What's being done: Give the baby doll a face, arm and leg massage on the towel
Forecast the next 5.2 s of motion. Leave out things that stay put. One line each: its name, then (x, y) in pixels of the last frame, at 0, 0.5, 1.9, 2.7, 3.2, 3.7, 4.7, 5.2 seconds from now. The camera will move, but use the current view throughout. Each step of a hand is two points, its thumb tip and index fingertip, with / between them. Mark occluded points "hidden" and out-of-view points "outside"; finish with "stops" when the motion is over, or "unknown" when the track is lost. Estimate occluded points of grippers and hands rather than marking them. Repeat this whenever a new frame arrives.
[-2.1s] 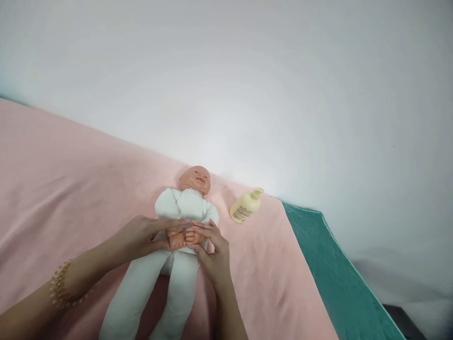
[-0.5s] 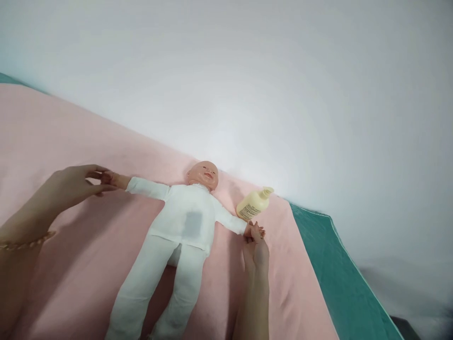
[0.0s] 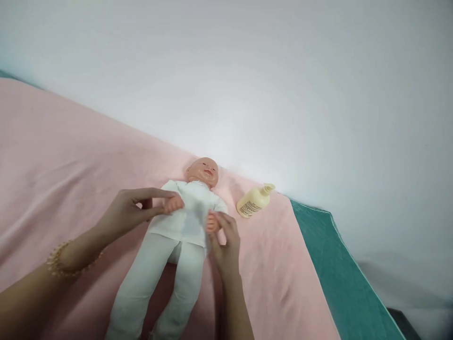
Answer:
left hand: (169, 204)/(170, 196) (177, 226)/(184, 225) unknown
right hand: (212, 226)/(213, 211) (199, 232)/(192, 216) (254, 218)/(256, 211) (201, 232)/(194, 221) (251, 216)/(253, 211) (255, 220)/(252, 218) (198, 232)/(189, 219) (246, 218)/(249, 209)

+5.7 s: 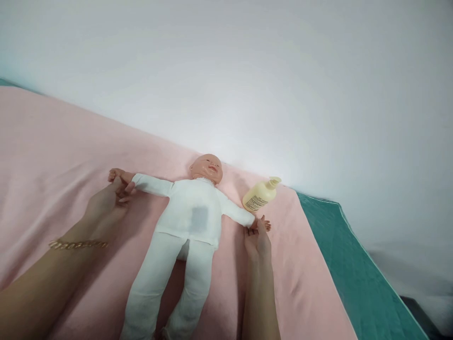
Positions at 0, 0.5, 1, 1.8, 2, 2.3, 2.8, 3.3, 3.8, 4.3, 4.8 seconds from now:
right hand: (259, 216)/(257, 212) (240, 214)/(251, 201) (212, 226)/(206, 211) (254, 212)/(259, 205) (260, 215)/(257, 213) (261, 216)/(259, 212) (210, 231)/(210, 216) (201, 233)/(195, 218) (248, 213)/(248, 202) (264, 216)/(259, 212) (239, 213)/(246, 201)

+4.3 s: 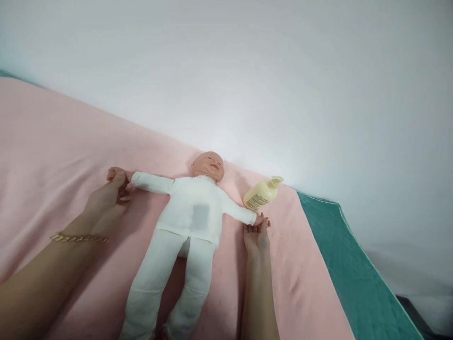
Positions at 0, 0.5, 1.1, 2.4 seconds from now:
right hand: (265, 215)/(259, 211) (240, 212)/(248, 200) (210, 225)/(205, 210) (259, 205)/(256, 194)

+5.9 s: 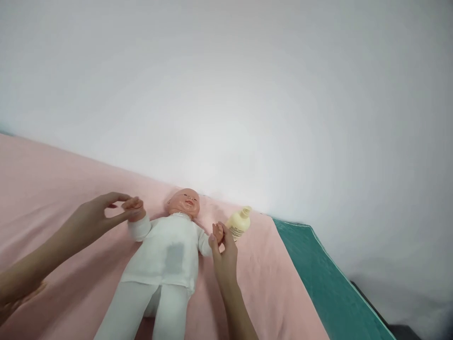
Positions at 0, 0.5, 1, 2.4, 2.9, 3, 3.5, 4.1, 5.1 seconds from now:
left hand: (137, 208)/(131, 202) (194, 200)/(192, 202) (132, 212)/(128, 206) (131, 214)/(120, 197) unknown
right hand: (212, 234)/(216, 222) (201, 295)/(205, 277) (222, 240)/(219, 231) (212, 230)/(216, 219) (197, 295)/(213, 264) (200, 295)/(216, 265) (223, 226)/(220, 220) (212, 209)/(206, 212) (216, 281)/(220, 266)

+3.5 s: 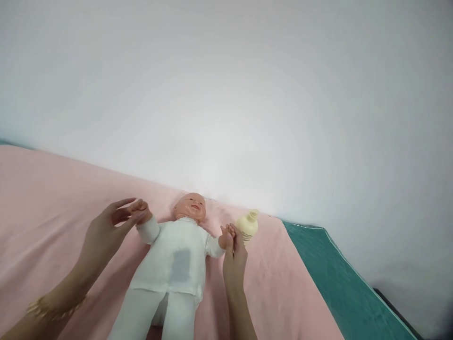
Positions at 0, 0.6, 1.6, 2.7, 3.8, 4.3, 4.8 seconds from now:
baby doll in white clothes: (172, 274) (173, 277) (169, 274) (166, 280) (165, 281) (165, 281) (169, 276)
left hand: (140, 211)/(135, 202) (167, 201)/(165, 202) (93, 274)/(93, 257) (95, 252)/(96, 236) (95, 248)/(97, 241) (92, 250)/(94, 236) unknown
right hand: (230, 230)/(227, 225) (218, 213)/(213, 216) (224, 289)/(229, 272) (236, 272)/(234, 267) (238, 273)/(235, 278) (240, 271)/(237, 275) (241, 271)/(237, 276)

